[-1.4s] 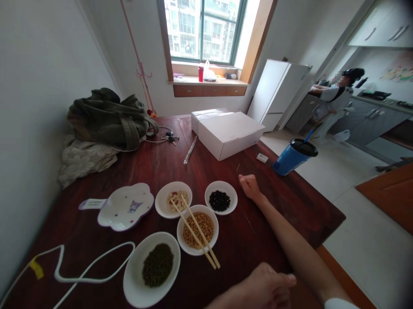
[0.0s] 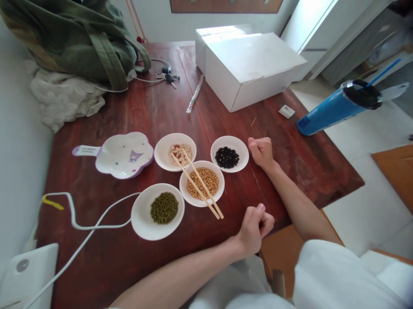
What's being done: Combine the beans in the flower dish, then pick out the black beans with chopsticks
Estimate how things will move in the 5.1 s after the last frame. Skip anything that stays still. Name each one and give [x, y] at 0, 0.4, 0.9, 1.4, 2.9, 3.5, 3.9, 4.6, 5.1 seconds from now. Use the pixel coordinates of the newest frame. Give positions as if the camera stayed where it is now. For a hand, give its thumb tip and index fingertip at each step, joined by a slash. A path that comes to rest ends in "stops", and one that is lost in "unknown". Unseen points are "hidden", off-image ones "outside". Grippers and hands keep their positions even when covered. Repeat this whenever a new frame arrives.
left hand: [265, 200]/[260, 235] [268, 203]/[263, 237] [263, 204]/[261, 240] [271, 206]/[262, 239] [237, 242]/[221, 273] [232, 244]/[222, 274] [230, 242]/[222, 263] [190, 286]/[199, 275] [80, 193]/[101, 207]
right hand: [251, 136]/[260, 152] [253, 136]/[261, 151] [249, 138]/[259, 153] [253, 135]/[261, 151] [259, 137]/[257, 155] [256, 146]/[251, 155] [232, 180]/[215, 180] [229, 195]/[197, 194] [196, 155]/[191, 153]

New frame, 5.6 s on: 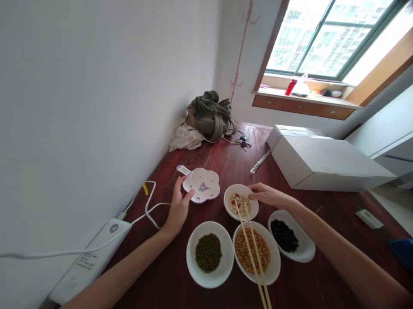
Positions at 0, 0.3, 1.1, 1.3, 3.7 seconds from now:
purple flower-shaped dish: [201, 185] [209, 183] [224, 191] [224, 191] [230, 184]
white bowl for mixed grains: [241, 203] [254, 177] [223, 173] [221, 173] [267, 180]
left hand: [192, 189]/[186, 177] [198, 191]/[195, 174] [206, 159]/[217, 164] [204, 160]/[219, 164] [232, 191]/[233, 186]
right hand: [246, 197]/[242, 198] [262, 176]/[256, 173] [231, 168]/[220, 161] [232, 173]/[218, 162] [298, 255]/[287, 251]

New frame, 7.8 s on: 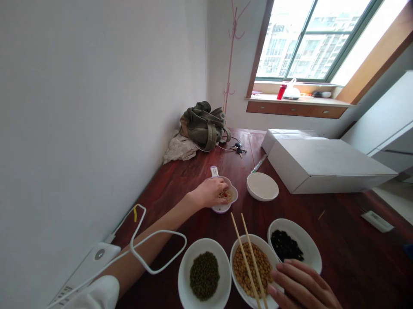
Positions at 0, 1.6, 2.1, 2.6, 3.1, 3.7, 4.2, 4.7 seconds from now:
purple flower-shaped dish: [225, 195] [223, 196] [219, 195] [220, 194] [221, 187] [225, 185] [221, 178] [223, 184]
white bowl for soybeans: [256, 270] [256, 270] [256, 261] [257, 250] [246, 207] [256, 202] [258, 198] [257, 198]
pair of wooden chopsticks: [250, 261] hidden hidden [324, 283] [295, 216] [303, 220] [307, 215] [305, 215]
left hand: [228, 203]/[226, 194] [214, 205]/[217, 196] [217, 180]/[213, 171] [218, 179]/[216, 179] [216, 171]/[217, 174] [217, 170]/[222, 173] [210, 172]/[215, 170] [218, 174]/[216, 173]

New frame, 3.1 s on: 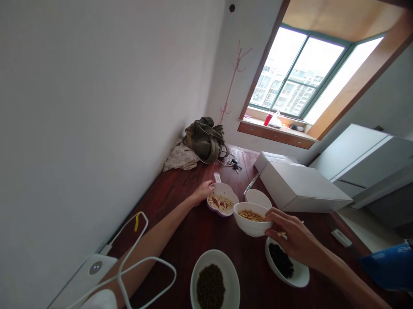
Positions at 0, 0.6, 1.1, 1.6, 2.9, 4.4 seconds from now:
purple flower-shaped dish: [222, 200] [227, 198] [223, 191] [227, 196] [226, 199] [232, 211]
white bowl for soybeans: [254, 219] [263, 215] [264, 211] [263, 211] [262, 213] [233, 195]
pair of wooden chopsticks: [290, 230] [298, 233] [300, 229] [299, 229] [295, 232] [242, 182]
left hand: [219, 184]/[219, 187] [221, 183]/[224, 186] [214, 184]/[218, 183] [224, 187]/[220, 186] [225, 179]/[224, 186] [224, 182]/[229, 191]
right hand: [267, 229]/[267, 230] [280, 227]/[277, 224] [281, 223]/[277, 218] [280, 223]/[276, 218] [278, 224]/[275, 218] [233, 187]/[234, 188]

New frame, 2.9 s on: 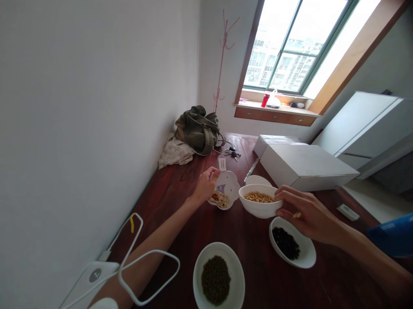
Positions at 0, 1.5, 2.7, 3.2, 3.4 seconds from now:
purple flower-shaped dish: [223, 190] [231, 201] [227, 188] [228, 191] [230, 192]
white bowl for soybeans: [261, 201] [227, 185] [288, 185] [331, 232] [334, 234]
pair of wooden chopsticks: [297, 215] [238, 171] [326, 180] [368, 262] [399, 290]
left hand: [220, 170]/[220, 177] [220, 173]/[227, 181] [215, 176]/[224, 178] [217, 177]/[224, 179] [219, 177]/[227, 180]
right hand: [278, 211]/[275, 205] [229, 177]/[231, 177] [300, 179]/[304, 184] [347, 251]/[347, 249] [345, 258]/[349, 261]

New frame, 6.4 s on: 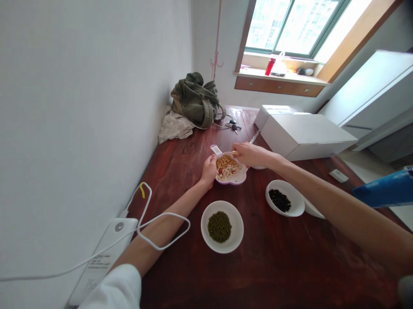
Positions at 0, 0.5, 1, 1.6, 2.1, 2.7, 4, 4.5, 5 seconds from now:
white bowl for black beans: [285, 198] [285, 198] [285, 198] [284, 196] [270, 170] [260, 169] [250, 167] [269, 169] [273, 188]
pair of wooden chopsticks: [241, 153] [274, 166] [328, 237] [320, 229] [320, 185] [310, 167] [287, 147] [325, 164] [317, 194]
right hand: [234, 156]/[236, 158] [257, 166]/[257, 171] [286, 220]/[289, 217] [293, 215]/[287, 214] [294, 183]/[283, 181] [283, 179]/[271, 181] [263, 177]/[269, 182] [282, 183]/[280, 189] [280, 200]/[280, 205]

